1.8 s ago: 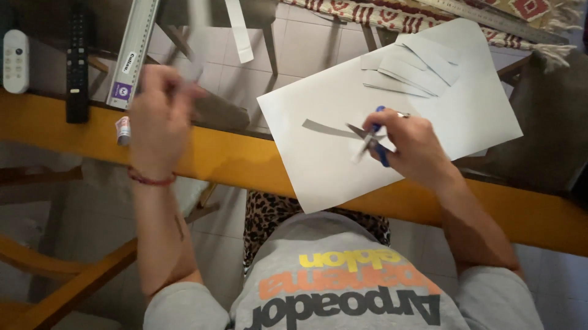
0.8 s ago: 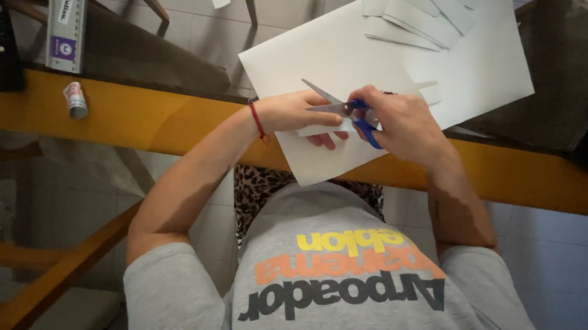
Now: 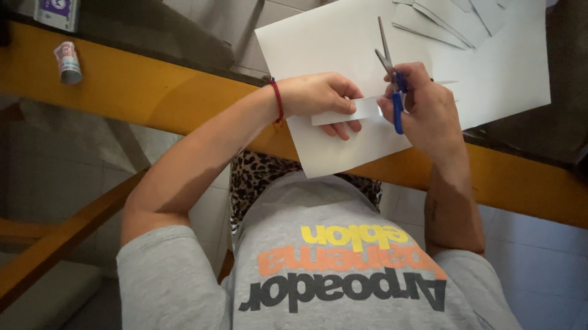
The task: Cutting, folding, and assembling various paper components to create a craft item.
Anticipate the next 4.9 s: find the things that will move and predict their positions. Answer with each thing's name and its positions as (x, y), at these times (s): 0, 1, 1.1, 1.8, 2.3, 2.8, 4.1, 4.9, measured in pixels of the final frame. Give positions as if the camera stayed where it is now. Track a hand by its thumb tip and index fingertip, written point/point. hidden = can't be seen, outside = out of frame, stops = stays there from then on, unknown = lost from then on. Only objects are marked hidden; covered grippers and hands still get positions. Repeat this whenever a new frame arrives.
blue-handled scissors: (393, 78) (392, 76) (391, 76) (387, 77) (383, 99) (383, 96) (454, 133) (400, 160)
white paper strip: (366, 109) (366, 109) (365, 109) (364, 109) (364, 110) (364, 110) (381, 102) (386, 105)
right hand: (382, 101)/(388, 78) (382, 101)/(388, 78) (381, 100)/(388, 78) (378, 100)/(385, 75) (382, 116)/(383, 80) (383, 116)/(384, 82) (411, 156)/(428, 138) (388, 178)/(387, 182)

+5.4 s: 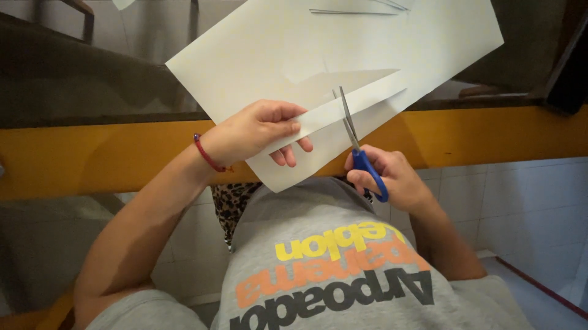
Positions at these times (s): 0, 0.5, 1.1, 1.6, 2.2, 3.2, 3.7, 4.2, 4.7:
blue-handled scissors: (356, 150) (357, 149) (357, 151) (356, 151) (415, 128) (472, 81) (476, 40) outside outside
white paper strip: (331, 111) (333, 113) (332, 114) (332, 115) (333, 120) (338, 95) (351, 108) (356, 94) (352, 69)
large white paper sheet: (335, 59) (335, 59) (335, 59) (335, 59) (335, 59) (325, 48) (321, 66) stops
left hand: (299, 128)/(314, 120) (299, 127)/(317, 122) (299, 128)/(319, 125) (299, 128)/(317, 123) (314, 125)/(325, 121) (318, 91)/(321, 88) (330, 101)/(332, 101) (337, 96)/(340, 86) (328, 78)/(335, 65)
right hand: (345, 175)/(347, 174) (346, 177)/(347, 172) (345, 177)/(347, 178) (343, 176)/(349, 178) (384, 149)/(387, 145) (447, 99)/(481, 78) (464, 64)/(509, 35) unknown

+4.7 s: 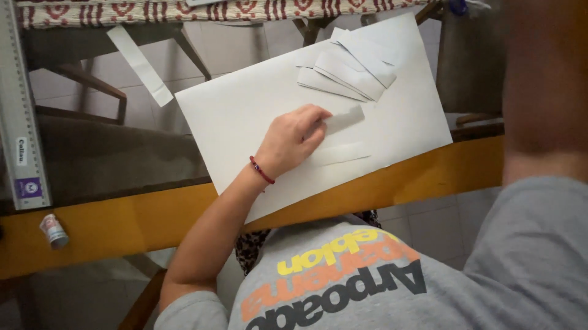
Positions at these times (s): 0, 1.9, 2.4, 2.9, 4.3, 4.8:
blue-handled scissors: (458, 6) outside stops
white rectangular card: hidden hidden hidden outside (290, 144) (295, 151)
left hand: (323, 129)/(328, 117) (304, 104)/(292, 65) (303, 112)/(295, 72) (295, 97)/(291, 74) (246, 101)/(252, 86) (252, 111)/(261, 96)
right hand: (354, 57)/(357, 26) (303, 30)/(299, 10) unknown

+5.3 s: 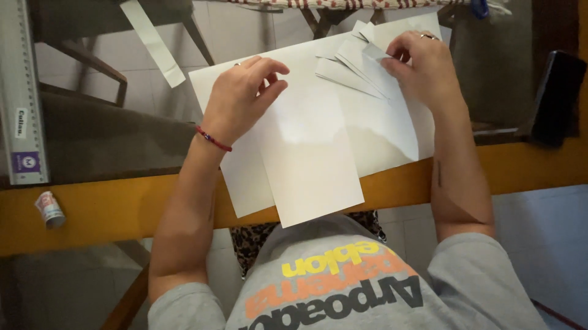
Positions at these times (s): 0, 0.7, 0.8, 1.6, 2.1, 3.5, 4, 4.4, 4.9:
black adhesive strip: (379, 55) (382, 30) (344, 52) (350, 57) (354, 55) stops
left hand: (282, 83)/(284, 76) (327, 63)/(329, 51) (326, 67)/(330, 50) (330, 87)/(339, 55) (347, 98)/(354, 51) (358, 113)/(357, 55) (356, 111)/(357, 56) stops
right hand: (386, 61)/(391, 58) (398, 35)/(390, 29) (356, 54)/(350, 50) (348, 63)/(350, 55) (355, 64)/(357, 50) (359, 59)/(359, 51) (360, 56)/(360, 50) (358, 60)/(360, 48) (362, 56)/(359, 50)

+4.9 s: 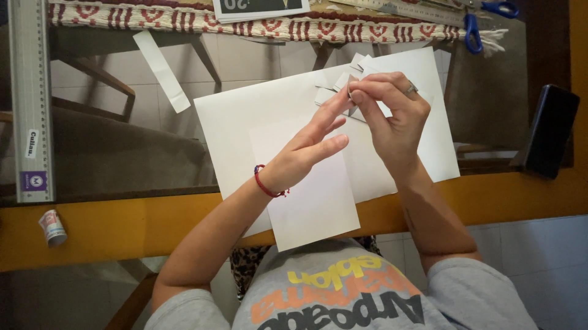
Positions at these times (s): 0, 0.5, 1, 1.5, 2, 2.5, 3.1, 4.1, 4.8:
black adhesive strip: (350, 90) (351, 89) (348, 98) (338, 98) (341, 95) (334, 100) (332, 100) (324, 195) (342, 159)
white backing paper strip: hidden hidden hidden hidden hidden (334, 101) (331, 103) (173, 69) (173, 69)
left hand: (345, 140)/(351, 88) (349, 142)/(351, 87) (335, 120)/(344, 96) (328, 112)/(336, 91) (334, 118)/(342, 99) (331, 110)/(335, 102) (327, 110)/(330, 105) (295, 133)/(305, 134) (322, 132)/(323, 136)
right hand: (356, 89)/(353, 83) (351, 91)/(353, 83) (354, 98)/(353, 98) (341, 103)/(340, 93) (343, 106)/(343, 104) (340, 109)/(337, 105) (335, 109)/(335, 103) (237, 28)/(234, 32) (337, 122)/(342, 122)

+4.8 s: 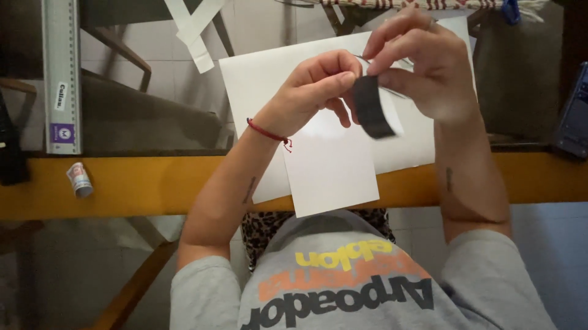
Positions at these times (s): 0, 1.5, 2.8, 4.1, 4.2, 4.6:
black adhesive strip: (371, 110) (331, 119) (322, 114) (319, 109) stops
left hand: (355, 78)/(354, 85) (289, 134)/(285, 135) (279, 119)/(276, 126) (276, 115)/(274, 124) stops
right hand: (369, 72)/(375, 71) (375, 118)/(375, 118) (367, 100)/(365, 110) (364, 94)/(362, 102) stops

